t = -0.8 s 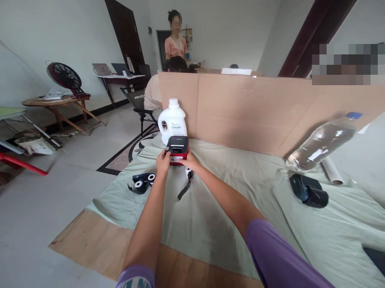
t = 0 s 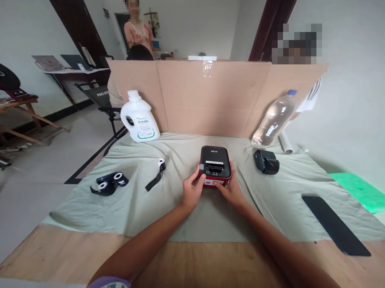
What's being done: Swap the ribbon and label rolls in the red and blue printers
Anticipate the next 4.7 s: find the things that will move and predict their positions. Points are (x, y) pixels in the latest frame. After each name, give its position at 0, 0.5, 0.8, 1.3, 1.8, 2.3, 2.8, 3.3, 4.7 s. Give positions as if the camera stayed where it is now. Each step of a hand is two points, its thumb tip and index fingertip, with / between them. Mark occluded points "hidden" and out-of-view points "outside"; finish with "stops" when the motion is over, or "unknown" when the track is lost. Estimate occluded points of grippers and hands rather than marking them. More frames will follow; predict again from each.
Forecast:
red printer with black lid: (215, 166) (213, 169) (214, 169) (214, 169) (214, 169) (214, 169) (213, 169) (213, 169) (214, 156)
thin black ribbon core: hidden hidden hidden hidden hidden hidden (212, 157) hidden (152, 150)
left hand: (205, 174)/(201, 164) (202, 178)/(199, 168) (198, 172)/(202, 167) (201, 168)/(197, 176) (198, 171)/(201, 173) (197, 172)/(201, 172) (197, 172)/(202, 172) (197, 171)/(203, 171) (202, 176)/(201, 181)
right hand: (215, 181)/(231, 161) (213, 185)/(229, 163) (214, 184)/(226, 163) (216, 186)/(223, 165) (216, 185)/(228, 162) (216, 185)/(227, 161) (227, 158)/(221, 158) (213, 159)/(206, 160) (148, 148)/(153, 143)

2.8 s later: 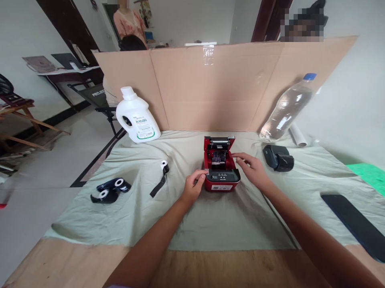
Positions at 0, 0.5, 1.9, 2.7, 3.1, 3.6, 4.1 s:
red printer with black lid: (220, 170) (221, 170) (221, 155) (219, 162) (220, 167) (223, 172) (223, 172)
black roll with white core: (164, 166) (164, 166) (164, 166) (154, 174) (156, 160) (209, 160) (218, 155)
thin black ribbon core: (219, 157) hidden (153, 152) stops
left hand: (204, 174)/(208, 174) (204, 174)/(210, 173) (208, 178)/(208, 183) (205, 177)/(208, 173) (205, 177)/(204, 182) (213, 170)/(207, 150) (221, 164)/(215, 147)
right hand: (236, 158)/(229, 158) (219, 159)/(212, 161) (149, 149)/(153, 144) (156, 176)/(152, 170) (162, 162)/(160, 158) (214, 160)/(210, 154) (223, 162)/(224, 158)

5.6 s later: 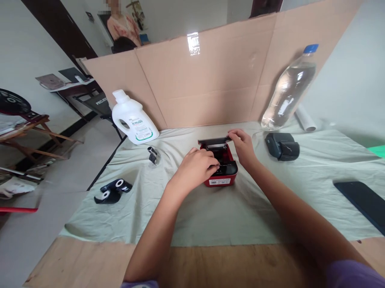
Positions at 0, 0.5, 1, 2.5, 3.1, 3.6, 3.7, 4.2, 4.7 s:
red printer with black lid: (219, 166) (218, 163) (218, 163) (218, 164) (218, 164) (218, 165) (218, 165) (192, 149) (149, 145)
thin black ribbon core: (153, 153) (153, 153) (153, 153) (150, 153) (156, 159) (159, 172) (166, 173) (162, 171) (162, 171)
left hand: (217, 166)/(218, 169) (205, 158)/(205, 140) (205, 162)/(205, 142) (156, 153)/(147, 150) (161, 160)/(156, 158) (163, 171)/(156, 162) (175, 172)/(171, 163) (177, 157)/(182, 147) (137, 148)/(140, 147)
right hand: (231, 136)/(228, 137) (230, 156)/(227, 143) (231, 157)/(226, 145) (232, 158)/(227, 147) (231, 157)/(227, 147) (238, 160)/(232, 150) (233, 169)/(231, 152) (193, 165)/(200, 139) (149, 153)/(150, 139)

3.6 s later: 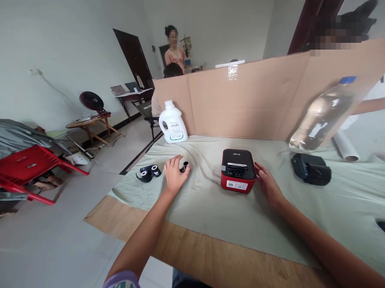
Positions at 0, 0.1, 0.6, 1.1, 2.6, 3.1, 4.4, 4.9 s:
small dark blue printer: (311, 169) (311, 169) (311, 169) (311, 169) (281, 168) (234, 175) (240, 175) (240, 175)
red printer with black lid: (238, 171) (238, 171) (217, 152) (180, 144) stops
left hand: (190, 165)/(186, 157) (199, 167)/(198, 160) (204, 155)/(209, 148) (172, 144)/(174, 143) (248, 212)/(253, 197) (242, 206)/(245, 206) (229, 171)/(229, 167) (229, 171)/(230, 168)
right hand: (259, 169)/(253, 161) (253, 176)/(252, 162) (216, 165)/(225, 145) (180, 150)/(183, 139) (270, 166)/(291, 157) (225, 173)/(242, 156) (254, 162)/(250, 162) (254, 161)/(250, 162)

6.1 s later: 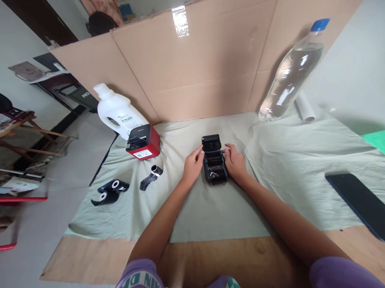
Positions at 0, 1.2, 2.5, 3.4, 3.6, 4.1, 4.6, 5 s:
thin black ribbon core: (156, 170) (156, 170) (156, 170) (156, 170) (156, 170) (155, 170) (168, 168) (165, 173)
crinkled black ribbon strip: (147, 182) (147, 182) (147, 182) (147, 182) (147, 182) (165, 178) (184, 174) (202, 170)
black roll with white core: (215, 163) (140, 165) (127, 195) (125, 196) stops
left hand: (204, 151)/(206, 146) (144, 167)/(135, 163) (135, 195)/(126, 195) (120, 216)/(109, 211) (118, 219)/(107, 214) (155, 176)/(147, 163) (164, 175)/(166, 173) (203, 184)/(207, 180)
right hand: (225, 149)/(223, 145) (230, 146)/(228, 145) (228, 147)/(227, 146) (231, 152)/(230, 150) (232, 151)/(232, 151) (231, 151)/(231, 150) (226, 158)/(223, 156) (204, 174)/(204, 167)

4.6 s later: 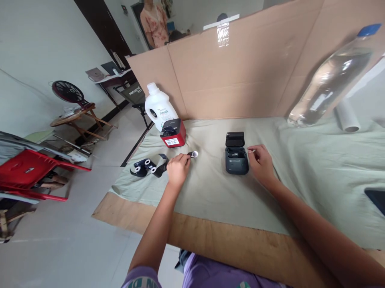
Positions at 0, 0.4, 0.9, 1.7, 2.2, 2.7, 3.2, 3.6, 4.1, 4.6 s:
small dark blue printer: (236, 158) (236, 158) (236, 158) (236, 158) (236, 158) (236, 158) (236, 158) (235, 160) (234, 161) (258, 152)
thin black ribbon core: (192, 154) (192, 155) (193, 155) (222, 164) (234, 152) hidden hidden hidden hidden hidden
crinkled black ribbon strip: (207, 161) (223, 159) (225, 175) (224, 179) (236, 162) (239, 164) (240, 164) (240, 165) (240, 166) (261, 156)
left hand: (189, 159)/(190, 159) (223, 171)/(227, 169) (195, 157)/(196, 152) (219, 168)/(221, 157) (227, 173)/(230, 161) (234, 172)/(238, 162) (234, 175)/(238, 162) (234, 176)/(238, 164) (232, 176)/(235, 162) (254, 166)/(258, 153)
right hand: (248, 152)/(245, 151) (226, 162)/(226, 157) (226, 165)/(221, 157) (223, 168)/(218, 157) (237, 151)/(235, 148) (238, 150)/(234, 147) (240, 143)/(241, 133) (240, 152)/(236, 149) (237, 154)/(238, 145) (268, 145)/(264, 140)

